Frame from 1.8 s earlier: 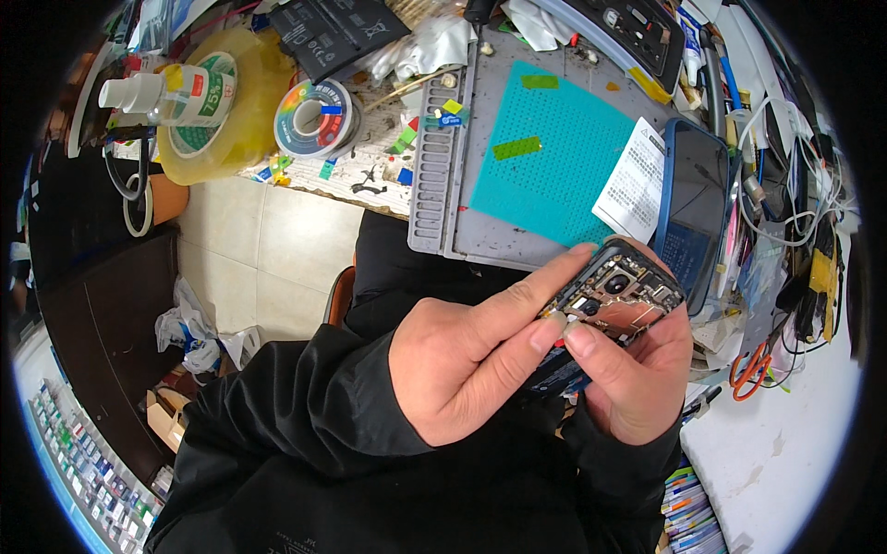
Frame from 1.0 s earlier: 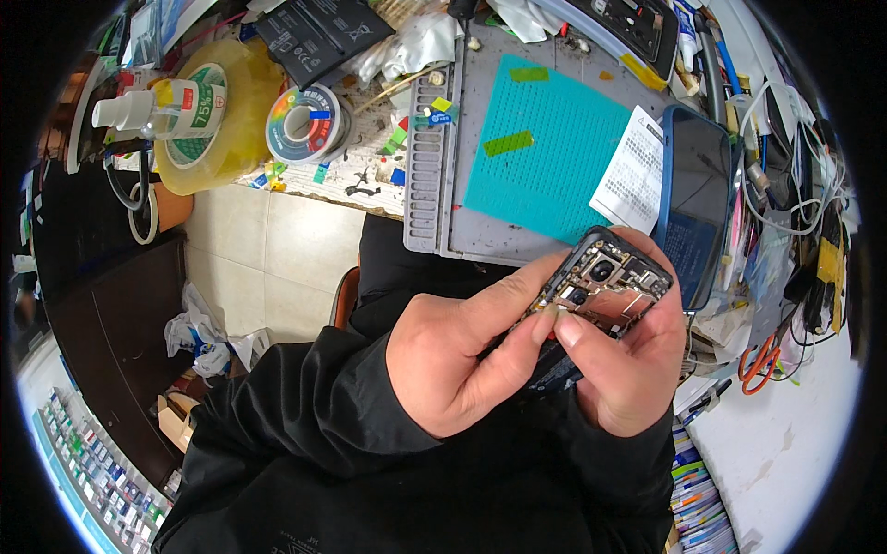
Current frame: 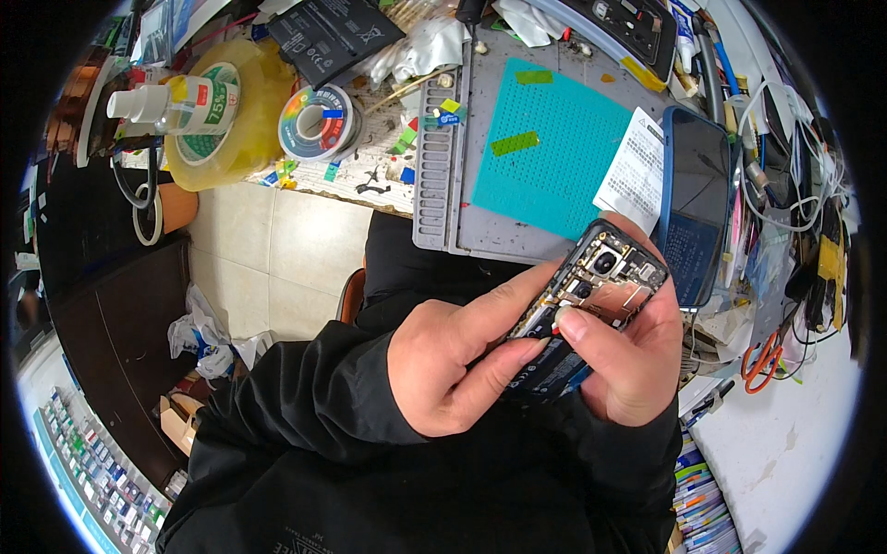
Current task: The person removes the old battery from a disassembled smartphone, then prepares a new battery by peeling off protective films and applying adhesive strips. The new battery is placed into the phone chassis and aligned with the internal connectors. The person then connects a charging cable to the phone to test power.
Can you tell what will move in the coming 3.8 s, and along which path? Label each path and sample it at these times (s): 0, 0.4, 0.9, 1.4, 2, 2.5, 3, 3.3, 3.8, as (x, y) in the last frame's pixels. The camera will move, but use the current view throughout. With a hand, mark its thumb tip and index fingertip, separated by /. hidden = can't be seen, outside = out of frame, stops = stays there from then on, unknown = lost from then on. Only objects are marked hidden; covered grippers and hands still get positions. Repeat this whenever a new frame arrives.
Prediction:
opened smartphone with battery: (578, 314) (580, 312) (588, 306) (583, 316) (563, 328) (569, 331) (570, 345) (577, 355) (583, 365)
left hand: (526, 350)/(550, 251) (529, 369)/(549, 268) (518, 371)/(550, 303) (529, 378)/(544, 263) (526, 375)/(543, 263) (530, 377)/(543, 254) (534, 387)/(565, 263) (539, 397)/(576, 277) (543, 410)/(597, 303)
right hand: (567, 320)/(604, 221) (570, 315)/(611, 215) (584, 305)/(623, 212) (581, 318)/(624, 214) (575, 364)/(605, 226) (559, 364)/(624, 222) (561, 392)/(565, 397) (563, 415)/(563, 416) (570, 428)/(574, 446)

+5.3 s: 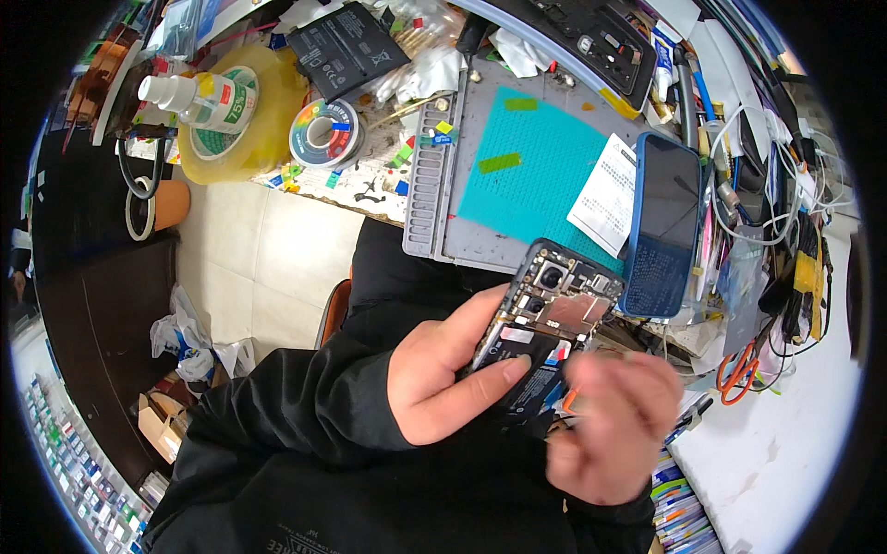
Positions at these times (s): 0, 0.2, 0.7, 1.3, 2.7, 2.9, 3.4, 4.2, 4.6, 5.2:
opened smartphone with battery: (543, 332) (546, 326) (545, 335) (545, 341) (543, 313) (542, 320) (545, 326) (539, 331) stops
left hand: (516, 367)/(541, 284) (509, 344)/(538, 283) (526, 361)/(539, 280) (543, 372)/(552, 339) (531, 358)/(552, 318) (534, 360)/(552, 322) (536, 364)/(553, 329) (538, 366)/(554, 321) (540, 369)/(556, 324) (540, 366)/(560, 338)
right hand: (547, 408)/(567, 368) (615, 366)/(647, 293) (578, 368)/(616, 291) (579, 371)/(604, 305) (561, 365)/(543, 326) (560, 361)/(539, 328) (557, 362)/(543, 334) (584, 359)/(611, 286) (579, 358)/(594, 298) (569, 373)/(578, 306)

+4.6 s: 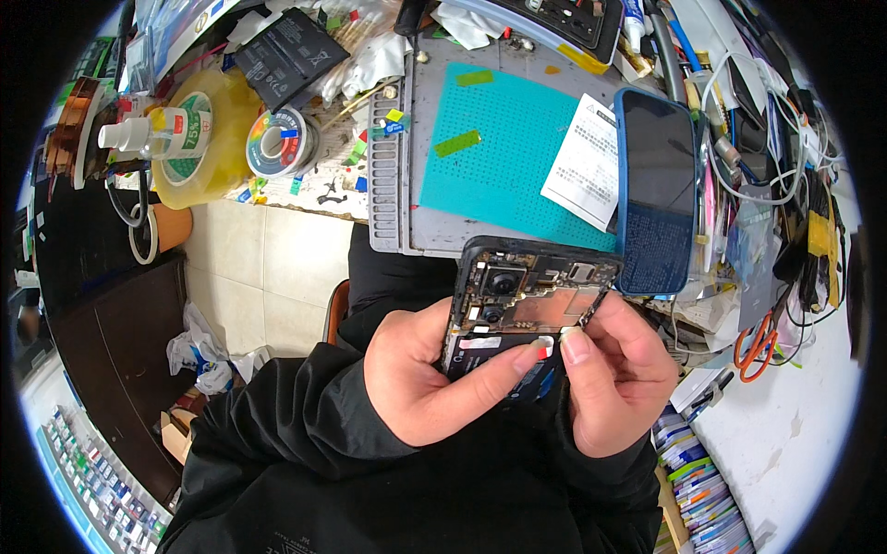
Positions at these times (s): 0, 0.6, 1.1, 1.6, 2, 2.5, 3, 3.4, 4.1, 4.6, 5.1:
opened smartphone with battery: (521, 324) (515, 330) (507, 340) (505, 343) (502, 347) (505, 351) (503, 342) (499, 335) (497, 333) (493, 326) (482, 317)
left hand: (523, 363)/(538, 312) (522, 361)/(543, 329) (519, 367)/(544, 340) (514, 371)/(541, 344) (513, 372)/(534, 344) (514, 377)/(539, 346) (512, 370)/(533, 338) (509, 366)/(526, 331) (508, 366)/(522, 320) (507, 354)/(518, 304) (500, 340)/(501, 284)
right hand: (568, 349)/(579, 280) (556, 366)/(559, 291) (552, 371)/(561, 296) (551, 373)/(554, 301) (546, 377)/(549, 307) (550, 377)/(544, 320) (549, 373)/(547, 310) (551, 372)/(551, 301) (543, 367)/(548, 289) (544, 352)/(551, 280) (549, 348)/(539, 276)

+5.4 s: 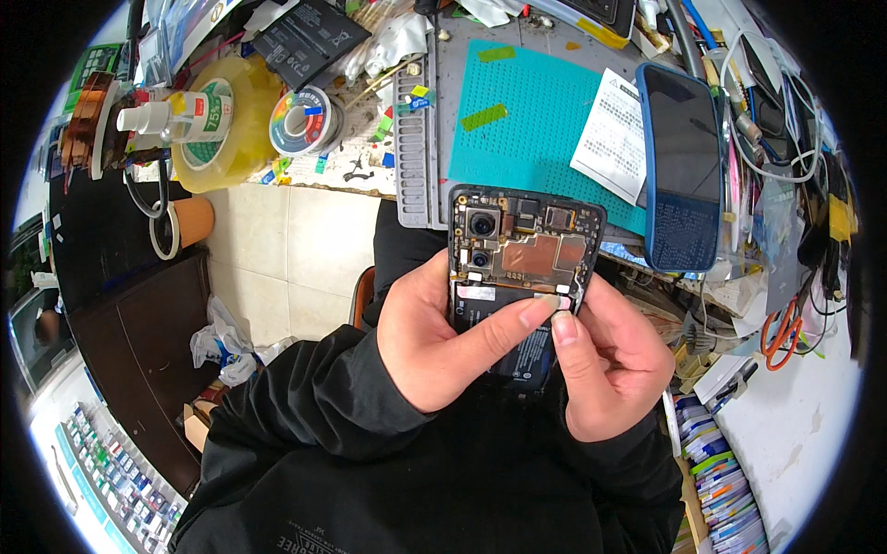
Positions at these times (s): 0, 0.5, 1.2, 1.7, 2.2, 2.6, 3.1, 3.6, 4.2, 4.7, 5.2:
opened smartphone with battery: (518, 294) (504, 272) (498, 270) (530, 286) (545, 306) (552, 309) (561, 313) (557, 311) (556, 311) (546, 301) (555, 305)
left hand: (536, 312)/(538, 257) (525, 278)/(529, 234) (519, 277)/(526, 232) (530, 342)/(529, 225) (522, 355)/(521, 221) (525, 356)/(526, 217) (532, 360)/(537, 221) (530, 359)/(539, 224) (519, 357)/(537, 250) (493, 315)/(519, 223) (498, 312)/(523, 228)
right hand: (563, 328)/(564, 256) (540, 339)/(549, 259) (543, 353)/(548, 267) (569, 352)/(586, 236) (529, 325)/(565, 199) (536, 326)/(575, 206) (539, 335)/(587, 213) (540, 332)/(580, 217) (535, 332)/(571, 211) (591, 327)/(599, 241) (592, 319)/(598, 241)

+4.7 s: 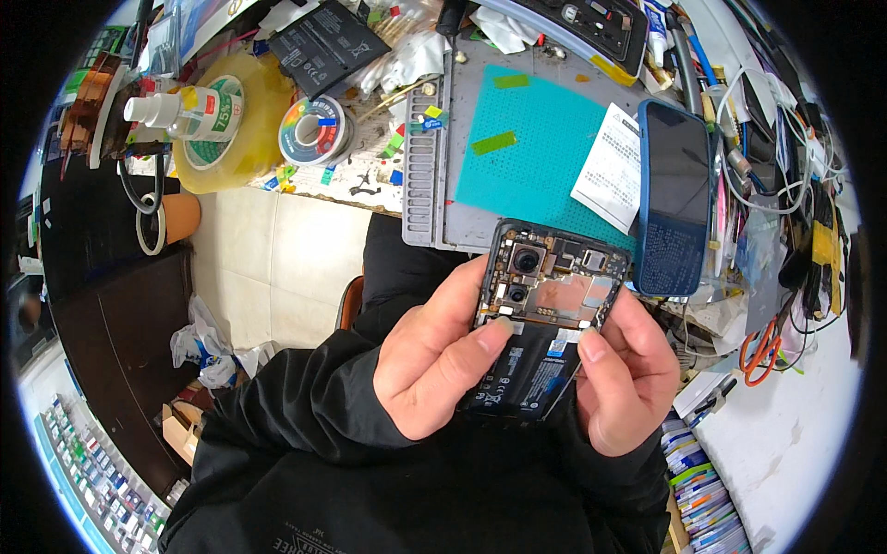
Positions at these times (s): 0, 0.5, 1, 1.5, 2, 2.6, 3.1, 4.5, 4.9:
opened smartphone with battery: (543, 321) (550, 325) (545, 325) (543, 326) (537, 325) (582, 331) (502, 262) (522, 149) (481, 181)
white charging cable: (776, 194) (776, 194) (776, 194) (776, 194) (776, 194) (776, 194) (776, 194) (802, 169) (807, 178)
left hand: (495, 333)/(521, 247) (499, 330)/(524, 252) (501, 328)/(527, 253) (498, 330)/(519, 254) (495, 325)/(520, 251) (552, 321)/(570, 252) (506, 280)/(494, 200) (510, 168)/(527, 143) (477, 199)/(494, 161)
right hand: (583, 345)/(594, 266) (584, 338)/(592, 266) (584, 337)/(587, 269) (576, 342)/(581, 270) (574, 338)/(575, 270) (615, 333)/(616, 264) (635, 287)/(733, 231) unknown

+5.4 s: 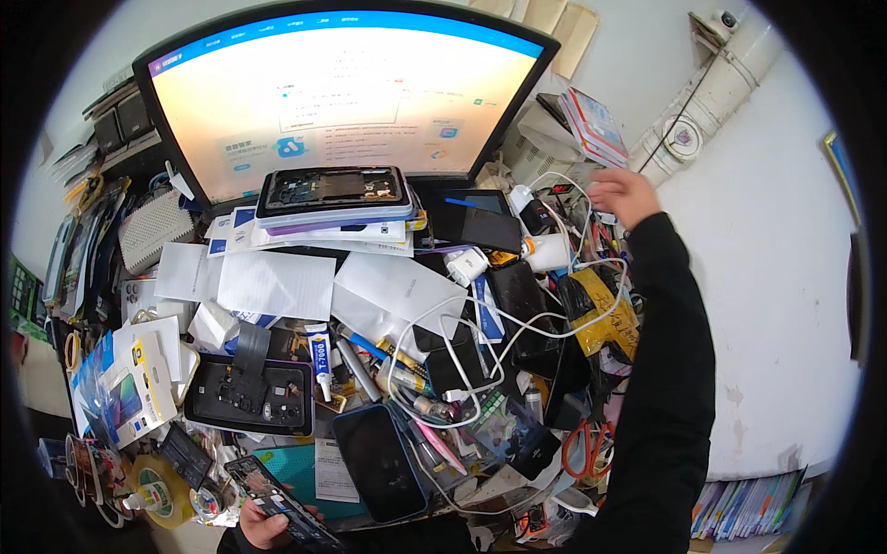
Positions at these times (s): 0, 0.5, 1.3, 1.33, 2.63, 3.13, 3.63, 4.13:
white charging cable: (579, 260) (575, 258) (586, 298) (585, 298) (556, 293) (511, 353) (583, 403) (508, 535)
right hand: (599, 203)/(590, 188) (559, 194)/(561, 193) (560, 198)/(564, 199) (567, 197)/(569, 200) (588, 194)/(588, 181) (500, 374)/(515, 381) (653, 321)/(628, 313) outside

